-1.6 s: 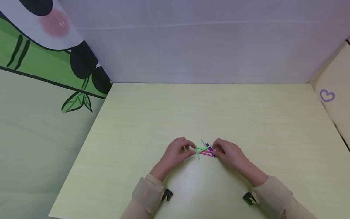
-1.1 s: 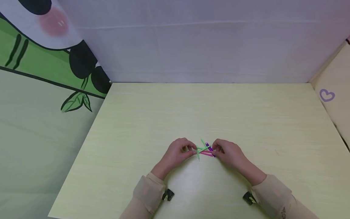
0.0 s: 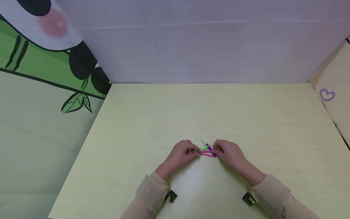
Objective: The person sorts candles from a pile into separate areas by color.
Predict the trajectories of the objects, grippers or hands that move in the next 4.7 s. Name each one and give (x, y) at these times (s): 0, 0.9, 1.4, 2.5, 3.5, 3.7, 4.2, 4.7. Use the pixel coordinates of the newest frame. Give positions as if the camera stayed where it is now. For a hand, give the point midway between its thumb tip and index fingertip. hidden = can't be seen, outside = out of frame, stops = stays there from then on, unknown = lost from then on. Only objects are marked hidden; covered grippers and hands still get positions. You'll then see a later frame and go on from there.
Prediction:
pink candle: (207, 151) (208, 148) (209, 145) (209, 136) (211, 129) (211, 129) stops
right hand: (208, 151) (209, 148) (211, 145) (211, 137) (213, 130) (213, 129) stops

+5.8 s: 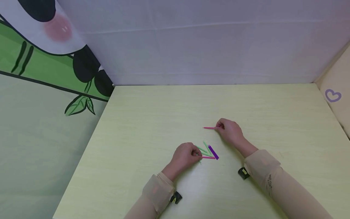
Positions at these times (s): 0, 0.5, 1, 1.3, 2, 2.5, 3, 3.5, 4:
pink candle: (208, 158) (208, 158) (208, 157) (208, 157) (207, 157) (207, 156) (206, 155) (206, 153) (206, 151)
right hand: (211, 128) (211, 129) (211, 129) (211, 129) (211, 128) (212, 129) (212, 130) (213, 132) (215, 135)

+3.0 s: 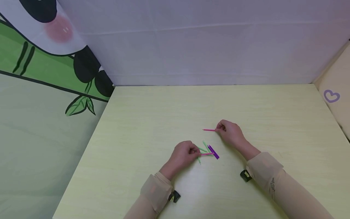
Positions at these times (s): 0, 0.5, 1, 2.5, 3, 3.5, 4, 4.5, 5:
pink candle: (206, 155) (206, 153) (205, 151) (205, 143) (204, 140) (205, 138) (206, 135) (207, 132) (209, 130)
left hand: (195, 154) (195, 153) (194, 151) (193, 144) (192, 140) (193, 138) (194, 136) (195, 132) (197, 130)
right hand: (212, 130) (213, 132) (214, 135) (213, 148) (213, 151) (213, 154) stops

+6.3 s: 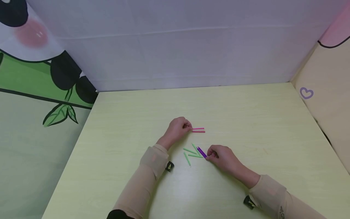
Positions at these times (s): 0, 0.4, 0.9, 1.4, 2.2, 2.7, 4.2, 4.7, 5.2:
left hand: (187, 129) (187, 129) (187, 129) (188, 129) (188, 129) (187, 129) (187, 133) (187, 135) (187, 137)

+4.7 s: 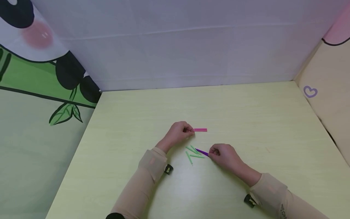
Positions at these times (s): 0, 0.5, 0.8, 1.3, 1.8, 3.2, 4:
purple candle: (203, 153) (203, 153) (203, 154) (203, 157) (204, 159) (202, 166) (201, 168)
left hand: (189, 134) (189, 136) (189, 137) (190, 140) (190, 142) (192, 145) (191, 145)
right hand: (204, 155) (204, 156) (204, 156) (205, 159) (205, 161) (204, 167) (204, 169)

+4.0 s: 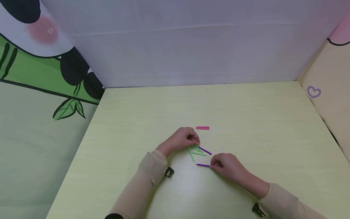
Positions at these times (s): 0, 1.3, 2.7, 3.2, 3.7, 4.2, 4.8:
purple candle: (203, 165) (203, 167) (202, 172) stops

